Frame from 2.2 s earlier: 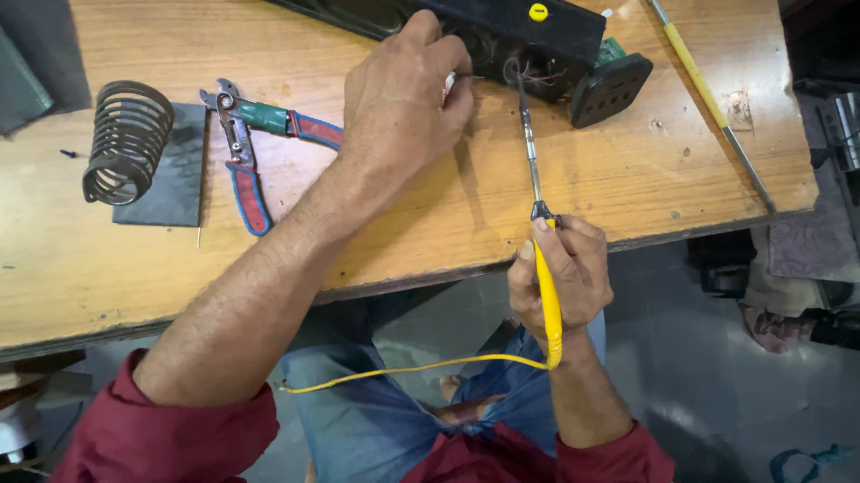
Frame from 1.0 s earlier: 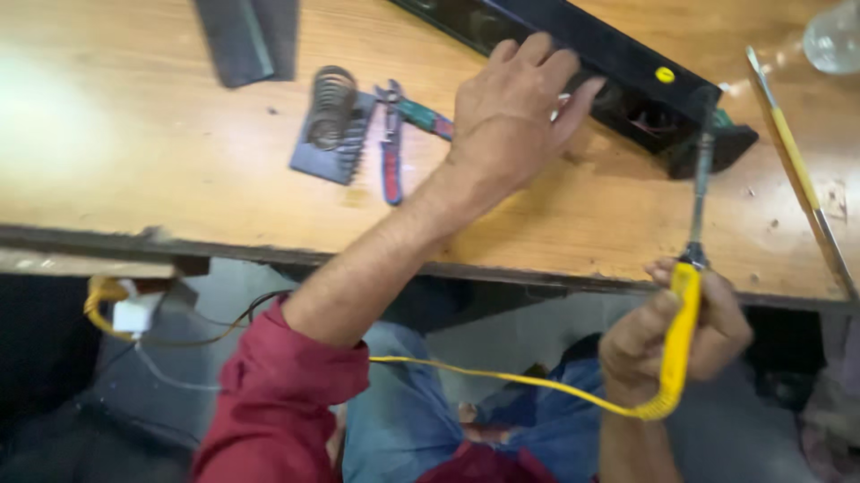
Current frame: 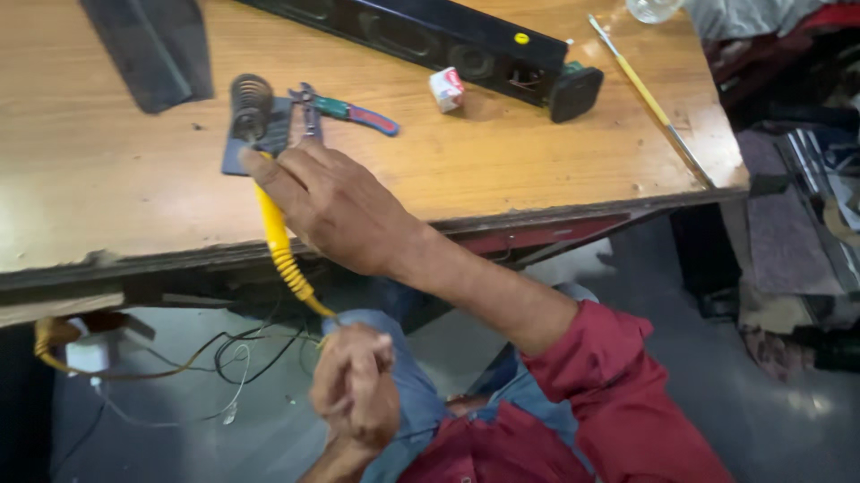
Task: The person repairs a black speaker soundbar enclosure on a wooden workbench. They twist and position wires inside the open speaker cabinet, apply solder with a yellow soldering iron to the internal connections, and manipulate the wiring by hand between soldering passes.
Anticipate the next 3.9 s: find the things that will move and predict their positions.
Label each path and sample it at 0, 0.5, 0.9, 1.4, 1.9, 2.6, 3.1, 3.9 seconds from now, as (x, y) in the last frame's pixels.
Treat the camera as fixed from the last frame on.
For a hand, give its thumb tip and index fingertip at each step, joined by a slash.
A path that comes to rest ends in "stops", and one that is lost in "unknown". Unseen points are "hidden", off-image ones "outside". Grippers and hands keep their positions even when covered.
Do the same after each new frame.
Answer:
yellow soldering iron: (267, 199) (261, 180) stops
left hand: (360, 350)/(371, 338) (503, 121)/(504, 109) (516, 90)/(511, 77) (517, 92)/(515, 77) (515, 91)/(517, 78) (512, 92)/(515, 74) (519, 89)/(519, 74) (519, 82)/(514, 74)
right hand: (280, 207)/(260, 162) (540, 102)/(546, 93) (535, 89)/(540, 74) (533, 85)/(535, 80) (539, 88)/(538, 87) stops

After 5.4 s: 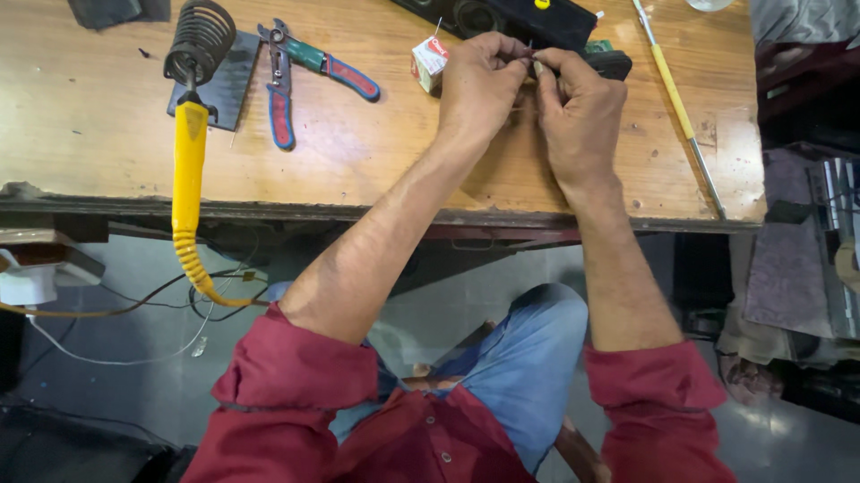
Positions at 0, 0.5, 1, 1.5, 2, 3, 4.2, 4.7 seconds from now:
right hand: (542, 66)/(538, 57) (537, 60)/(535, 50) (538, 63)/(535, 50) (539, 61)/(538, 51) (537, 60)/(538, 51) (527, 56)/(524, 45) (547, 58)/(553, 63) (550, 51)/(548, 54)

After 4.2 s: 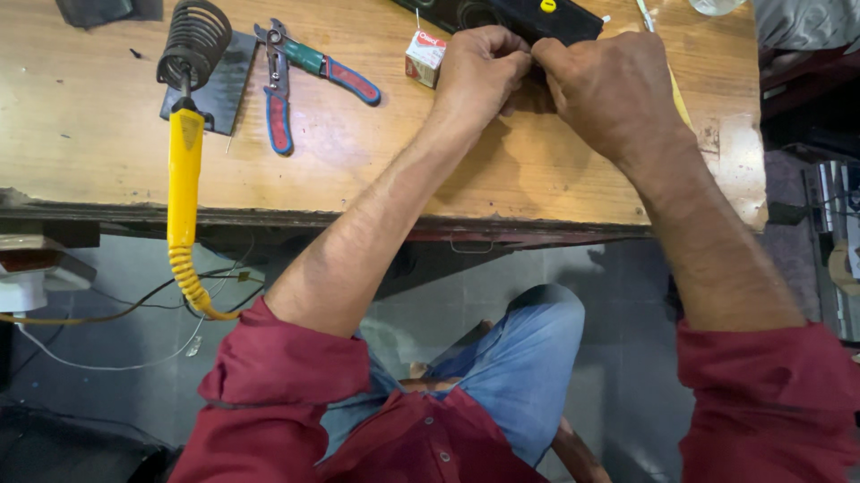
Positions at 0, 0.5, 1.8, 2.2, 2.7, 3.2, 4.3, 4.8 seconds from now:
left hand: (527, 53)/(530, 59) (527, 48)/(529, 62) (526, 45)/(527, 52) (517, 64)/(516, 50) (524, 70)/(516, 53) (522, 62)/(522, 50) (524, 45)/(525, 39) (519, 45)/(522, 42)
right hand: (552, 64)/(558, 68) (555, 57)/(553, 60) (553, 59)/(546, 56) (557, 78)/(557, 68) (547, 75)/(552, 62) (541, 72)/(544, 47) (542, 71)/(546, 59) (538, 58)/(542, 51)

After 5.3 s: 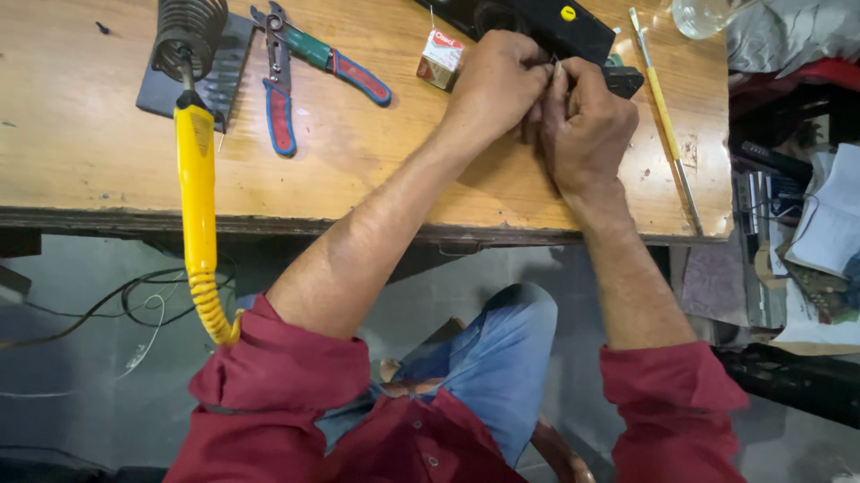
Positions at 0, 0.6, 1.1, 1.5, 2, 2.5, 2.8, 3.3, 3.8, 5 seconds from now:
left hand: (543, 71)/(547, 81) (545, 63)/(546, 63) (544, 61)/(548, 68) (541, 58)/(545, 60) (542, 58)/(549, 55) (546, 46)/(550, 54) (547, 52)/(551, 56) (544, 59)/(549, 61) (541, 63)/(547, 58) (544, 64)/(544, 65)
right hand: (556, 68)/(559, 72) (559, 70)/(553, 72) (560, 60)/(547, 68) (563, 55)/(550, 67) (553, 103)/(550, 87) (553, 99)/(555, 73) (555, 89)/(570, 52) (559, 63)/(557, 64) (562, 69)/(562, 64) (558, 74)/(558, 67)

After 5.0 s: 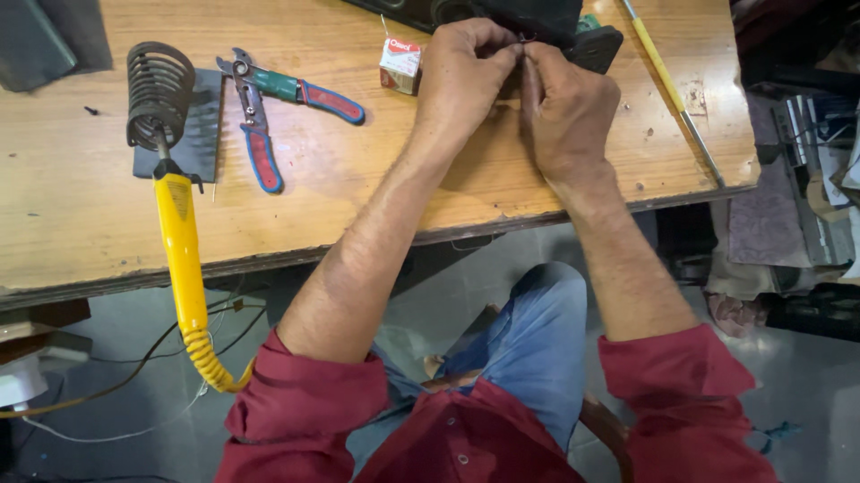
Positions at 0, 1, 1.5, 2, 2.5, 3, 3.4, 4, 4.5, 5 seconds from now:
right hand: (525, 55)/(524, 48) (565, 71)/(603, 25) (573, 68)/(621, 8) (534, 52)/(536, 37) (536, 47)/(534, 39) (534, 50)/(533, 38) (534, 50)/(533, 39) (533, 52)/(533, 40) (531, 52)/(531, 42) (537, 56)/(531, 43)

